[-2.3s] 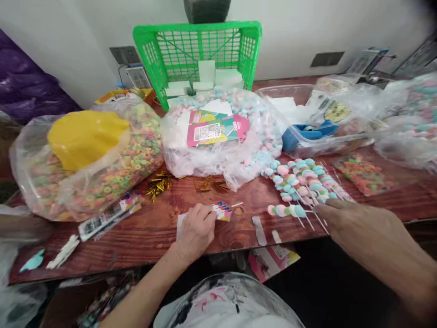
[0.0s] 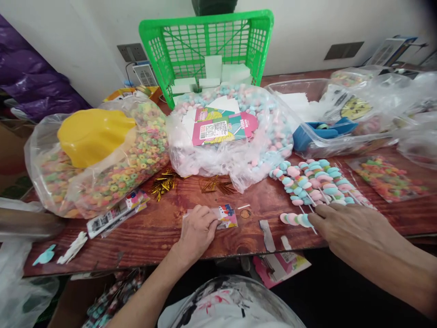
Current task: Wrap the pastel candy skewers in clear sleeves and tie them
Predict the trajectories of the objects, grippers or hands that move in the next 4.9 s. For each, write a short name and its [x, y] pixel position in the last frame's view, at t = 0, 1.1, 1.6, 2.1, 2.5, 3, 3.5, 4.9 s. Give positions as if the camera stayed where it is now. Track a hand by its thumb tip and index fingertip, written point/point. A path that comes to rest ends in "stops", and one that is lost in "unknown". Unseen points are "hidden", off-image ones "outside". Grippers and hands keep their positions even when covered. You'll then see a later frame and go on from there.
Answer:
pastel candy skewer with green piece: [298, 220] [243, 224] [237, 224] [244, 238] [246, 242] [247, 241] [248, 242] [240, 237]
clear printed sleeve: [220, 217] [217, 218] [218, 219] [231, 239] [238, 244] [239, 243] [244, 242] [240, 239]
left hand: [216, 218]/[217, 223] [216, 220]/[213, 223] [216, 223]/[218, 224] [255, 259]/[242, 241] [266, 266]/[249, 248] [261, 277]/[258, 233] [257, 261]/[250, 248] [243, 219]/[246, 217]
right hand: [328, 221]/[315, 225] [281, 228]/[267, 227] [272, 228]/[260, 228] [276, 239]/[265, 242] [267, 248]/[266, 252] [267, 241]/[266, 244] [275, 236]/[273, 244] [251, 221]/[247, 226]

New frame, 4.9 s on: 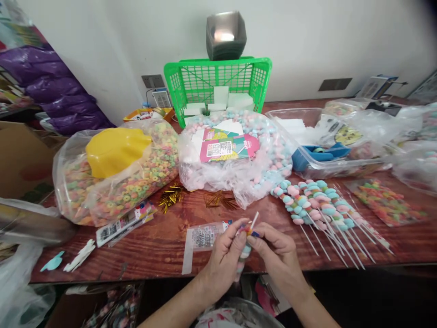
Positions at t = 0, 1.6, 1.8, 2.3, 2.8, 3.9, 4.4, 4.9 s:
pastel candy skewer with green piece: [244, 250] [173, 269] [173, 264] [173, 261] [210, 246] [245, 258] [240, 253] [234, 248]
clear printed sleeve: [244, 251] [173, 269] [173, 264] [173, 261] [210, 246] [247, 257] [241, 250] [235, 245]
gold twist tie: hidden hidden hidden hidden [221, 215] [252, 252] [244, 288] [234, 237]
left hand: [247, 232]/[249, 232] [190, 241]/[190, 253] [181, 236]/[183, 247] [179, 232]/[183, 242] [216, 218]/[219, 220] [250, 258]/[257, 273] [242, 298]/[238, 311] [241, 247]/[244, 259]
right hand: [254, 234]/[251, 239] [205, 209]/[206, 211] [216, 212]/[215, 218] [201, 198]/[201, 201] [222, 206]/[222, 206] [257, 248]/[250, 251] unknown

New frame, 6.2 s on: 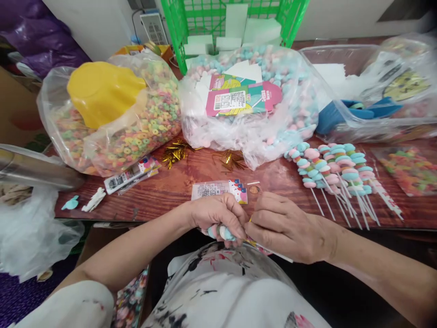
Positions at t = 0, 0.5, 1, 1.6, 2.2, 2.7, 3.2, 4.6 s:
pastel candy skewer with green piece: [224, 233] [242, 180] [225, 221] [152, 253] hidden hidden hidden hidden
clear printed sleeve: [224, 233] [225, 227] [225, 221] [152, 253] hidden hidden hidden hidden
pink and blue candy skewer: hidden hidden hidden hidden [300, 168] [313, 186] [308, 189] [323, 157]
clear printed sleeve: hidden hidden hidden hidden [221, 189] [228, 182] stops
left hand: [243, 237]/[244, 238] [241, 193]/[254, 181] [224, 160]/[228, 156] [159, 247]/[160, 258] [226, 199]/[232, 196] [221, 189]/[226, 189] [225, 192]/[227, 195] [221, 186]/[222, 190]
right hand: [256, 235]/[248, 234] [255, 181]/[250, 184] [255, 195]/[256, 204] [245, 210]/[240, 214] [320, 201]/[318, 203] [395, 211]/[366, 204] [339, 187]/[330, 190] [366, 158]/[358, 164]

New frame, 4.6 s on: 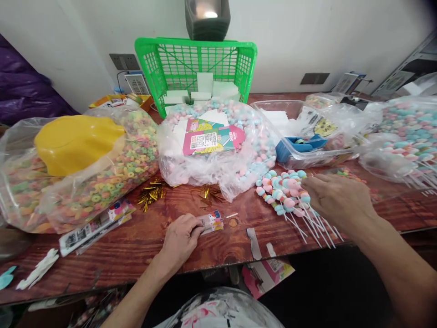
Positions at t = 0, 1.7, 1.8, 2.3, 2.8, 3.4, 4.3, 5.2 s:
pink and blue candy skewer: [284, 187] [275, 188] [276, 195] [237, 231] [244, 234] [241, 235] stops
clear printed sleeve: [207, 222] [206, 224] [206, 225] [203, 230] [207, 230] [208, 231] stops
left hand: [202, 226]/[203, 230] [200, 225]/[202, 229] [200, 226]/[200, 229] [200, 230]/[200, 232] [203, 233]/[206, 236] [203, 232]/[207, 235] [204, 236]/[213, 239] [204, 238]/[213, 242]
right hand: [311, 187]/[308, 192] [306, 183]/[302, 188] [311, 199]/[303, 199] [269, 241]/[262, 239] [273, 239]/[267, 239] [274, 251]/[267, 249] [275, 246]/[266, 243] [280, 245]/[268, 243]

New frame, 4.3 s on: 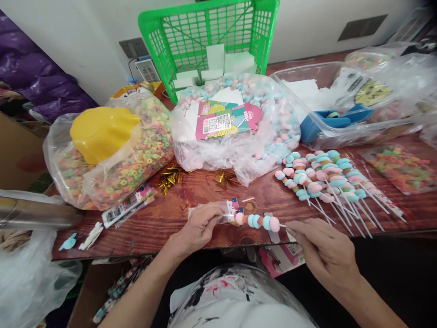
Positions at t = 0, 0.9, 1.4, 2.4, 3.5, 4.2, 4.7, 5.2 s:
pink and blue candy skewer: [257, 221] [257, 219] [259, 229] [249, 243] [249, 235] [250, 242] [251, 239] [253, 245]
clear printed sleeve: [225, 213] [226, 214] [220, 229] [232, 243] [233, 239] [239, 247] [240, 246] [241, 251]
left hand: [219, 218]/[227, 220] [219, 220]/[227, 224] [220, 226]/[219, 229] [251, 262]/[244, 248] [237, 245]/[239, 240] [262, 280]/[256, 249] [251, 262]/[247, 247] [243, 275]/[250, 257]
right hand: [296, 232]/[284, 228] [301, 230]/[287, 228] [303, 232]/[292, 230] [300, 249]/[280, 246] [296, 236]/[283, 238] [291, 237]/[278, 237] [290, 229]/[282, 234] [290, 231]/[289, 237]

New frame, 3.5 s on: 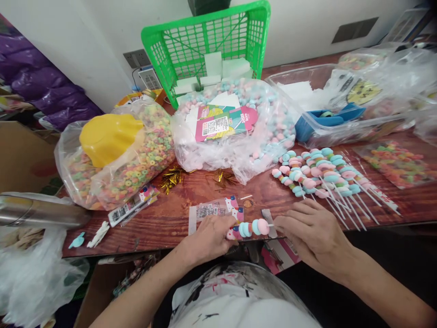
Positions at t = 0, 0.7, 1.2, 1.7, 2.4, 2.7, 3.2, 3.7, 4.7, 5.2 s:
pink and blue candy skewer: [246, 229] [246, 233] [247, 232] [248, 236] [258, 233] [256, 233] [253, 244] [255, 220] [230, 200] [229, 192]
clear printed sleeve: [231, 233] [236, 240] [238, 240] [239, 244] [245, 245] [242, 244] [241, 243] [223, 219] [220, 186] [222, 184]
left hand: [235, 239]/[237, 234] [258, 269]/[253, 242] [248, 255]/[245, 240] [240, 266]/[247, 249] [252, 267]/[254, 258] [256, 292]/[258, 249] [269, 273]/[261, 260] [212, 194]/[221, 177] [214, 173]/[228, 184] [211, 172]/[219, 165]
right hand: [287, 226]/[275, 228] [281, 226]/[270, 227] [281, 220]/[275, 225] [280, 220]/[280, 227] [300, 206]/[290, 216] [302, 218]/[289, 223] [304, 236]/[284, 240] [293, 217]/[296, 233] [247, 226]/[246, 239] [252, 216]/[247, 220]

